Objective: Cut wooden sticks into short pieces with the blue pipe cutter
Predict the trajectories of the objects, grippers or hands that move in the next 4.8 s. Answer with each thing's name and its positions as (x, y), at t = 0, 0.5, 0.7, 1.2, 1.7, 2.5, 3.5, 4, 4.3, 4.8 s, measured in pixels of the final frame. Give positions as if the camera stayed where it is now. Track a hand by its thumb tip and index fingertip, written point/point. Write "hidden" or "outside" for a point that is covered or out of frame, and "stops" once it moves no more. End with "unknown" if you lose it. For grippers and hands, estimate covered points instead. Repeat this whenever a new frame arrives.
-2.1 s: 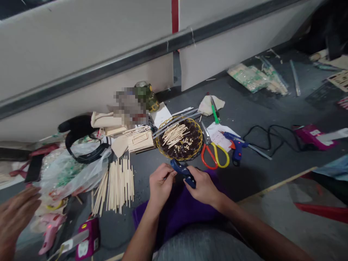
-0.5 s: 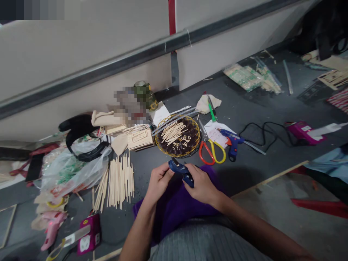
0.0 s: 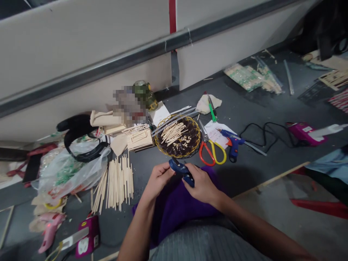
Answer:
blue pipe cutter: (182, 171) (181, 160) (181, 160) (181, 159) (181, 159) (182, 170) (182, 171) (180, 159) (189, 161) (196, 157)
left hand: (177, 168)/(175, 175) (174, 152)/(173, 163) (175, 151)/(173, 161) (175, 151)/(174, 160) (175, 151)/(174, 160) (178, 166)/(173, 171) (177, 164)/(173, 175) (173, 151)/(173, 162) (172, 154)/(173, 158) (170, 159)/(170, 158)
right hand: (186, 180)/(183, 172) (184, 168)/(183, 166) (184, 168)/(183, 165) (185, 167)/(184, 166) (183, 166)/(182, 165) (188, 179)/(182, 166) (187, 179)/(184, 172) (183, 167)/(182, 165) (187, 169)/(187, 166) (189, 166)/(189, 164)

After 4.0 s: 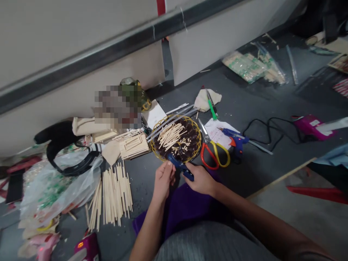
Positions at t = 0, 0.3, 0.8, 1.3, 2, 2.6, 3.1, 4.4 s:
blue pipe cutter: (181, 166) (191, 169) (199, 165) (204, 168) (190, 180) (185, 183) (184, 181) (188, 184)
short wooden stick: hidden (171, 162) (168, 167) (167, 168) (174, 177) hidden hidden hidden
left hand: (172, 160)/(174, 171) (171, 164)/(173, 166) (170, 170)/(169, 168) (170, 170)/(170, 168) (173, 178)/(176, 185) (175, 184)/(177, 191) (177, 181)/(176, 190) (182, 183)/(184, 188)
right hand: (185, 175)/(183, 173) (189, 178)/(189, 175) (191, 177)/(192, 173) (197, 181)/(193, 170) (194, 187)/(187, 172) (192, 192)/(183, 174) (191, 191)/(184, 179) (194, 195)/(187, 183)

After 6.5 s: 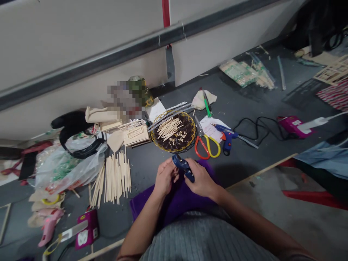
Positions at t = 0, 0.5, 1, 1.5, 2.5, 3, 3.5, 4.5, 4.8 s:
blue pipe cutter: (183, 167) (183, 163) (181, 160) (178, 160) (179, 162) (179, 159) (181, 156) (181, 159) (179, 158)
left hand: (178, 160)/(174, 170) (176, 158)/(177, 163) (172, 154)/(175, 160) (169, 155)/(174, 162) (169, 155)/(173, 161) (168, 152)/(172, 159) (170, 152)/(173, 157) (169, 154)/(173, 159) (167, 154)/(171, 158)
right hand: (187, 177)/(181, 165) (186, 174)/(181, 163) (182, 170)/(178, 161) (180, 171)/(176, 166) (180, 172)/(175, 159) (180, 166)/(176, 164) (179, 165)/(178, 164) (178, 167)/(179, 166) (177, 165)/(176, 163)

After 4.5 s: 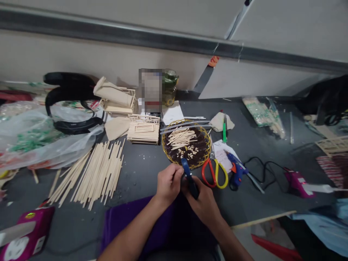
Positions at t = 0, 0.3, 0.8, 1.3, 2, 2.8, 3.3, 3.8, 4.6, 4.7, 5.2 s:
blue pipe cutter: (189, 178) (188, 175) (184, 171) (182, 170) (193, 178) (201, 166) (198, 177) (182, 188) (182, 188) (182, 187) (182, 184)
short wooden stick: hidden hidden hidden hidden (175, 164) (182, 185) (178, 178) hidden hidden hidden hidden
left hand: (181, 169)/(182, 175) (179, 167)/(181, 174) (178, 162)/(178, 170) (176, 161)/(177, 169) (177, 163)/(175, 164) (181, 187)/(183, 179) (180, 178)/(180, 171) (179, 182)/(176, 180) (181, 184)/(179, 186) (181, 183)/(179, 186) (182, 177)/(179, 182)
right hand: (184, 186)/(184, 185) (184, 184)/(181, 180) (181, 177)/(179, 178) (179, 175)/(178, 177) (188, 189)/(186, 179) (186, 180)/(187, 172) (190, 190)/(188, 186) (188, 195)/(187, 178) (189, 198)/(185, 184) (188, 198)/(184, 186) (184, 192)/(183, 191)

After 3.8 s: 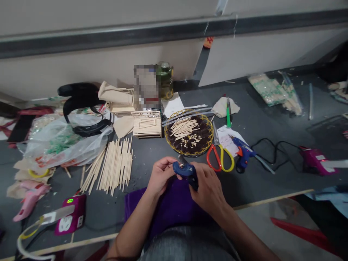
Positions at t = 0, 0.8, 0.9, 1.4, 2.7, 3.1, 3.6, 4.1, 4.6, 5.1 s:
blue pipe cutter: (186, 173) (186, 173) (186, 172) (186, 169) (190, 171) (189, 166) (188, 173) (187, 179) (190, 164) (186, 158)
left hand: (180, 167)/(178, 166) (182, 168)/(182, 170) (182, 167)/(182, 170) (184, 162)/(182, 168) (179, 168)/(186, 172) (183, 160)/(185, 165) (184, 165)/(182, 172) (186, 173)/(182, 177) (187, 156)/(183, 163) (181, 150)/(181, 160)
right hand: (192, 178)/(190, 163) (193, 181)/(189, 169) (193, 181)/(188, 170) (188, 176)/(188, 175) (191, 179)/(189, 175) (189, 172)/(191, 173) (193, 183)/(188, 173) (193, 188)/(188, 174) (189, 170)/(189, 168) (186, 164)/(185, 159)

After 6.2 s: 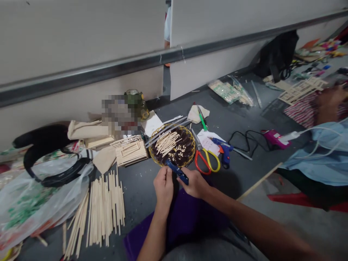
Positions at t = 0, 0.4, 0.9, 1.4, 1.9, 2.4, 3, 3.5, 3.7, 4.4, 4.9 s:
blue pipe cutter: (177, 172) (180, 171) (178, 171) (187, 169) (197, 156) (194, 158) (193, 166) (185, 189) (185, 192) (185, 200) (187, 198)
short wooden stick: hidden hidden hidden (169, 166) (176, 172) (182, 177) (169, 176) (169, 176) (170, 178) (176, 190) (179, 191)
left hand: (170, 168)/(173, 174) (173, 169)/(176, 174) (171, 168)/(175, 173) (168, 167)/(171, 171) (177, 174)/(177, 175) (183, 180)/(182, 173) (172, 179)/(171, 172) (169, 179)/(171, 173) (171, 181)/(172, 175) (177, 195)/(178, 189) (180, 196)/(181, 192)
right hand: (179, 178)/(179, 177) (181, 177)/(183, 179) (179, 177)/(182, 178) (184, 179)/(183, 177) (186, 171)/(188, 167) (182, 174)/(184, 168) (188, 187)/(185, 180) (186, 212)/(180, 204) (186, 217)/(180, 208) (187, 225)/(178, 215) (187, 219)/(182, 212)

